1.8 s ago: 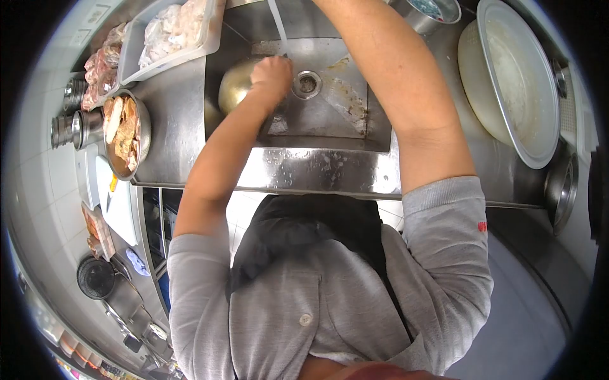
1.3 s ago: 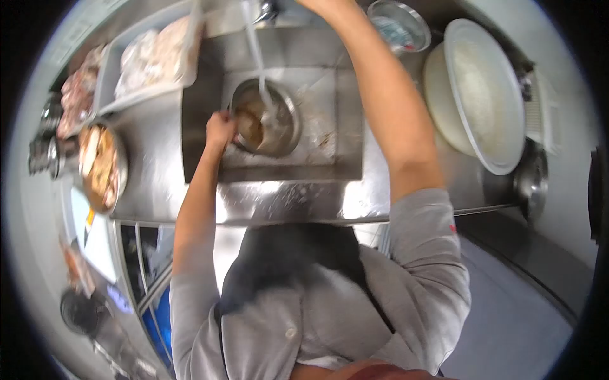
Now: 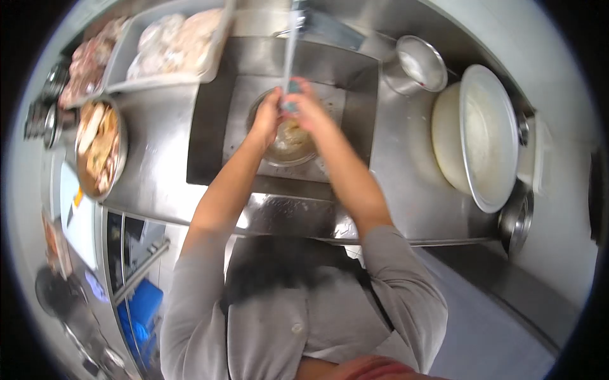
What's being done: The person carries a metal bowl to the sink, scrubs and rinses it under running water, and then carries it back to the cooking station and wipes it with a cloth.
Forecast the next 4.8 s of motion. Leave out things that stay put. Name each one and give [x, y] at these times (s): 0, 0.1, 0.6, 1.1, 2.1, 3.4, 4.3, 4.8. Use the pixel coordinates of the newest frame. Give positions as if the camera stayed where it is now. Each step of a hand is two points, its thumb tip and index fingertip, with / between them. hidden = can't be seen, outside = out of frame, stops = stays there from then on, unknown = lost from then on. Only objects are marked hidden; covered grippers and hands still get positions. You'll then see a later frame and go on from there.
green scouring sponge: [292, 96] [290, 95] [279, 93] [268, 90] [266, 99] hidden hidden hidden
left hand: [276, 91]/[283, 93] [274, 90]/[285, 92] [280, 86]/[291, 87] [266, 85]/[284, 86] [255, 104]/[253, 102] [256, 116]/[253, 114] [248, 120]/[246, 117] [250, 114]/[249, 110]
right hand: [291, 93]/[291, 81] [276, 97]/[277, 89] [281, 91]/[284, 95] [272, 93]/[271, 87] [268, 98]/[269, 81] [286, 106]/[297, 99] [303, 111]/[317, 110] [300, 107]/[309, 100]

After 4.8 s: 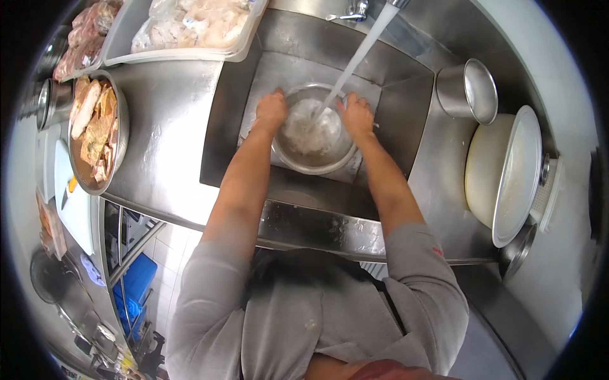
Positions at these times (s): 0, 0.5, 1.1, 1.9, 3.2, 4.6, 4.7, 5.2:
right hand: [337, 102]/[347, 96] [334, 103]/[340, 100] [324, 99]/[336, 95] [340, 124]/[339, 102] [330, 149]/[327, 139] [304, 133]/[303, 129] [307, 124]/[306, 119] [316, 124]/[315, 117]

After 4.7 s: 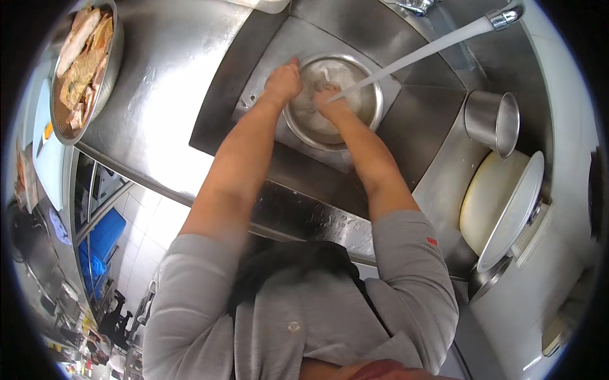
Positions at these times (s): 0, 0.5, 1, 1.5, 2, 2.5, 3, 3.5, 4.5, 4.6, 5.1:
metal bowl: [333, 102] [333, 101] [333, 102] [334, 103] [335, 106] [333, 106] [332, 101] [334, 104] [335, 103] [335, 103] [311, 92]
green scouring sponge: hidden hidden hidden hidden hidden hidden [336, 67] hidden hidden hidden [324, 105]
left hand: [293, 74]/[293, 67] [293, 75]/[292, 67] [293, 73]/[292, 65] [294, 74]/[293, 65] [296, 78]/[296, 67] [298, 78]/[301, 64] [295, 71]/[299, 61] [296, 76]/[300, 63] [296, 76]/[298, 63] [298, 77]/[297, 65] [315, 68]/[305, 59]
right hand: [318, 103]/[318, 98] [328, 105]/[328, 97] [333, 114]/[332, 110] [313, 112]/[314, 111] [323, 124]/[324, 118] [304, 86]/[304, 82] [335, 84]/[334, 79] [318, 112]/[317, 108] [330, 120]/[334, 113] [319, 131]/[327, 127] [313, 117]/[320, 107]

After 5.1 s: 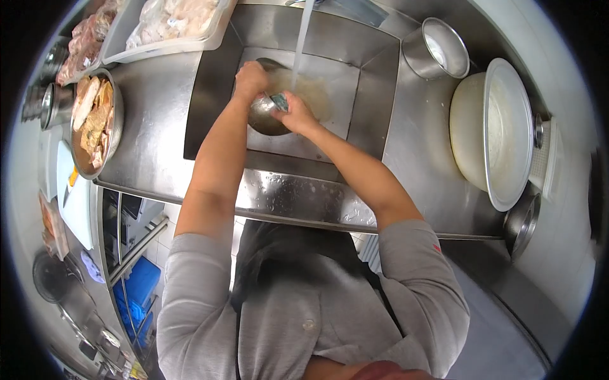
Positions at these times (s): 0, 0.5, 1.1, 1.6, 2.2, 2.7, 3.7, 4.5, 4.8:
metal bowl: [270, 98] [250, 113] [291, 97] stops
green scouring sponge: [279, 102] [299, 95] [292, 108] [467, 33] [433, 41] [300, 94] [450, 35] [436, 38] [341, 46]
left hand: [263, 77]/[254, 74] [300, 71]/[287, 67] [252, 96]/[248, 94] [256, 99]/[247, 97] [265, 100]/[250, 76] [287, 70]/[295, 74] [284, 19]/[292, 23] [281, 40]/[268, 30] [253, 94]/[247, 78]
right hand: [273, 113]/[277, 105] [291, 86]/[284, 94] [280, 115]/[296, 103] [454, 31]/[465, 30] [441, 41]/[435, 33] [306, 79]/[303, 79] [438, 21]/[449, 29] [442, 40]/[441, 29] [344, 57]/[345, 42]

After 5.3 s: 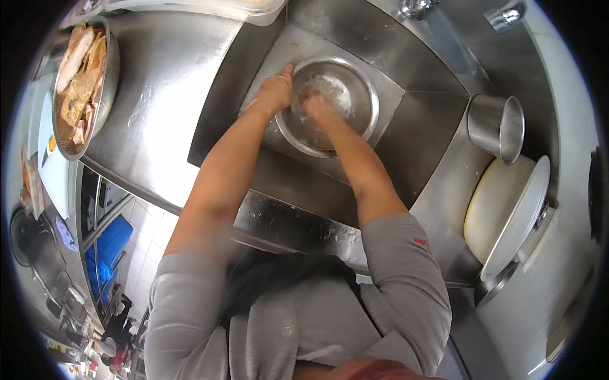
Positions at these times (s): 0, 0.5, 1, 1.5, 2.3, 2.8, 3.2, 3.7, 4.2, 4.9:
metal bowl: [326, 106] [328, 108] [329, 110] [330, 114] [328, 92] [336, 96] [338, 91] [336, 92] stops
green scouring sponge: [308, 95] [313, 98] [332, 92] [302, 138] [285, 109] [300, 117] [297, 110] [308, 118] [332, 131] [334, 115]
left hand: [285, 86]/[290, 64] [287, 86]/[291, 66] [289, 89]/[292, 70] [291, 89]/[293, 74] [283, 81]/[278, 71] [291, 84]/[284, 74] [292, 91]/[285, 83] [295, 87]/[284, 78] stops
right hand: [313, 107]/[308, 98] [314, 110]/[312, 105] [331, 107]/[331, 102] [298, 137]/[303, 132] [290, 128]/[278, 113] [309, 127]/[305, 120] [305, 119]/[304, 114] [317, 129]/[314, 119] [330, 134]/[327, 128] [329, 124]/[333, 118]

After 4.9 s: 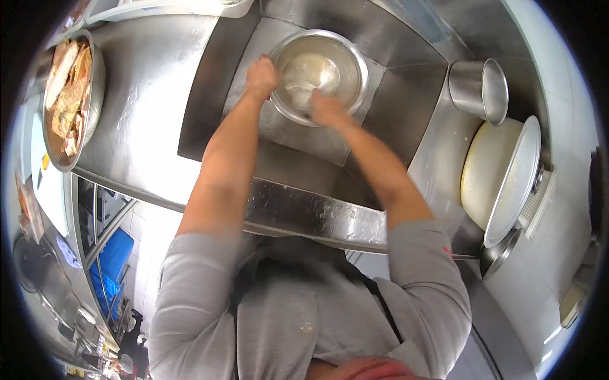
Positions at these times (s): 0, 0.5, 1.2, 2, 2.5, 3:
metal bowl: [317, 78] [311, 90] [311, 95] [312, 94] [316, 91] [318, 97]
green scouring sponge: [317, 98] [318, 115] [298, 85] [309, 85] [337, 98] [302, 75]
left hand: [273, 72]/[266, 66] [268, 73]/[267, 60] [272, 71]/[271, 62] [270, 74]/[270, 63] [273, 72]/[272, 61] [278, 76]/[280, 65]
right hand: [313, 107]/[316, 101] [316, 109]/[318, 106] [295, 108]/[297, 87] [310, 103]/[313, 94] [327, 114]/[329, 110] [300, 73]/[298, 72]

